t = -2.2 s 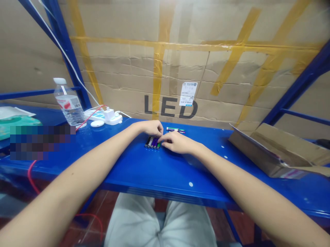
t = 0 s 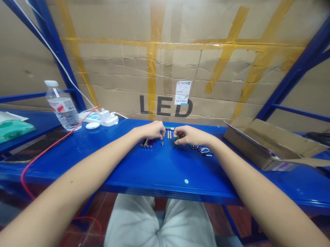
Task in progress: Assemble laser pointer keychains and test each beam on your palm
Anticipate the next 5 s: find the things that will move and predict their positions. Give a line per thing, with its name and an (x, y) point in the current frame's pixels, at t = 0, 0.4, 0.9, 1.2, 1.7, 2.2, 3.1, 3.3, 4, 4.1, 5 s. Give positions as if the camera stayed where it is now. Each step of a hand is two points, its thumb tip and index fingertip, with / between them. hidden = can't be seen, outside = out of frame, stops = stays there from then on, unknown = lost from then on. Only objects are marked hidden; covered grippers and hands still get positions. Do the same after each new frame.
green laser pointer body: (176, 139) (177, 137) (178, 130) (178, 130) (178, 130) (178, 131) (178, 134) (178, 135) stops
silver button battery: hidden (163, 135) (163, 135) (163, 135) (163, 135) (163, 135) (163, 135) (163, 135) (163, 135) (164, 135) (172, 135)
left hand: (160, 138)/(162, 140) (171, 130)/(173, 130) (177, 128)/(178, 130) (177, 129)/(179, 131) (167, 125)/(171, 126) (176, 128)/(179, 128) (162, 134)/(164, 136) (163, 136)/(163, 137) (161, 134)/(163, 138) (161, 136)/(162, 138) (176, 134)/(180, 134)
right hand: (176, 143)/(175, 139) (178, 141)/(175, 140) (177, 134)/(176, 133) (177, 133)/(176, 130) (178, 133)/(176, 130) (178, 132)/(177, 129) (178, 137)/(178, 133) (178, 139)/(177, 135) stops

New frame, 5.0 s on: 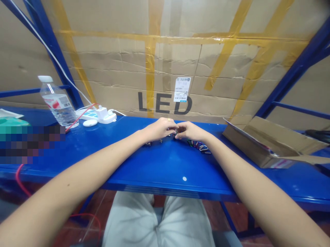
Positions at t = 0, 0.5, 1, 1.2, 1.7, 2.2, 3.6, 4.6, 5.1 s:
green laser pointer body: (175, 134) (175, 135) (175, 134) (175, 134) (175, 135) (175, 134) (166, 113) (173, 125) (177, 124)
small metal end cap: (161, 141) (161, 141) (161, 141) (161, 141) (161, 141) (161, 141) (167, 127) (176, 125) (179, 126)
silver button battery: hidden hidden hidden hidden (162, 131) (176, 130) hidden hidden hidden
left hand: (175, 131)/(178, 132) (174, 132)/(176, 134) (159, 131)/(161, 133) (160, 131)/(161, 133) (162, 132)/(163, 132) (174, 130)/(178, 131) (168, 115)/(169, 111) (173, 123)/(172, 128) (177, 127)/(175, 129)
right hand: (176, 138)/(175, 134) (176, 138)/(176, 134) (175, 139)/(175, 134) (175, 139)/(175, 134) (175, 139)/(175, 134) (176, 139)/(173, 134) (170, 128)/(169, 130) (177, 125)/(178, 131) (177, 127)/(184, 131)

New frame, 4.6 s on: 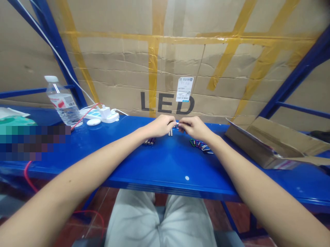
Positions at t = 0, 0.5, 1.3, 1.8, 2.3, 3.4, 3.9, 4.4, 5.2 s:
small metal end cap: (178, 124) (182, 126) (183, 127) (182, 120) hidden hidden (173, 118) (175, 119) (179, 119)
green carabiner clip: (192, 142) (192, 142) (192, 142) (192, 142) (192, 142) (192, 142) (191, 141) (183, 130) (182, 122)
left hand: (176, 122)/(175, 127) (180, 126)/(178, 129) (180, 125)/(180, 127) (180, 121)/(178, 122) (177, 120)/(180, 118) (180, 120)/(179, 121) (173, 115)/(174, 117) (176, 119)/(176, 118) (179, 120)/(177, 122)
right hand: (179, 125)/(180, 131) (180, 127)/(187, 131) (183, 127)/(185, 128) (180, 118)/(185, 123) (180, 116)/(183, 117) (178, 124)/(178, 123) (191, 140)/(190, 139) (182, 127)/(183, 126) (179, 120)/(185, 120)

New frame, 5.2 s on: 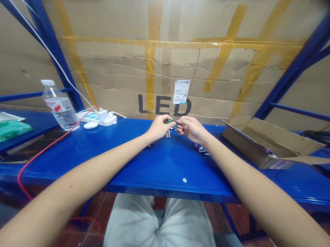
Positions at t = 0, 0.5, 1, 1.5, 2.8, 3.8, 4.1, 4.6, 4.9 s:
left hand: (176, 123)/(174, 124) (172, 121)/(176, 120) (174, 123)/(173, 119) (169, 118)/(169, 117) (160, 100)/(172, 111) (156, 100)/(172, 111) stops
right hand: (176, 122)/(181, 123) (181, 124)/(184, 125) (181, 123)/(181, 126) (179, 122)/(180, 121) (173, 126)/(177, 128) stops

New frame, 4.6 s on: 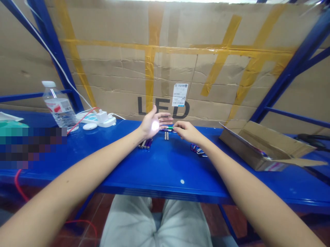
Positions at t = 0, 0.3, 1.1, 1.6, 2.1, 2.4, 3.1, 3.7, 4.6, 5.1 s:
green carabiner clip: hidden hidden hidden hidden (177, 123) (176, 125) (174, 127) stops
purple laser pointer body: (149, 143) (149, 143) (149, 143) (149, 143) (149, 143) (149, 143) (149, 143) (149, 143) (154, 141) (181, 131)
left hand: (155, 104)/(171, 115) (155, 103)/(171, 115) (156, 104)/(172, 115) (158, 104)/(172, 116) (167, 122)/(167, 121) (166, 123)/(167, 122) (166, 126)/(170, 126) (154, 130)/(155, 131) (152, 138)/(153, 140) (163, 134)/(166, 137)
right hand: (173, 128)/(174, 131) (174, 128)/(175, 131) (175, 125)/(177, 129) (175, 125)/(177, 130) (174, 125)/(172, 122) (176, 124)/(173, 124) (180, 129)/(171, 128) (181, 124)/(175, 124) (158, 148)/(159, 151) (185, 135)/(181, 134)

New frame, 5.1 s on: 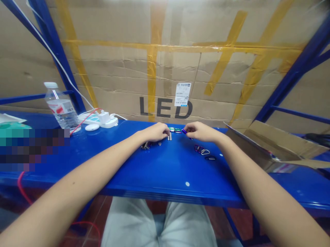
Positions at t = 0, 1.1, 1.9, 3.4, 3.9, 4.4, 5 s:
purple laser pointer body: (185, 131) (180, 133) (179, 139) (178, 134) stops
silver button battery: hidden hidden (167, 139) (177, 131) stops
left hand: (165, 135)/(169, 138) (160, 136)/(168, 142) (163, 139)/(168, 142) (176, 132)/(179, 133) stops
right hand: (188, 135)/(184, 135) (184, 137)/(180, 136) (180, 141)/(179, 138) (178, 138)/(177, 134) (178, 136)/(179, 131) stops

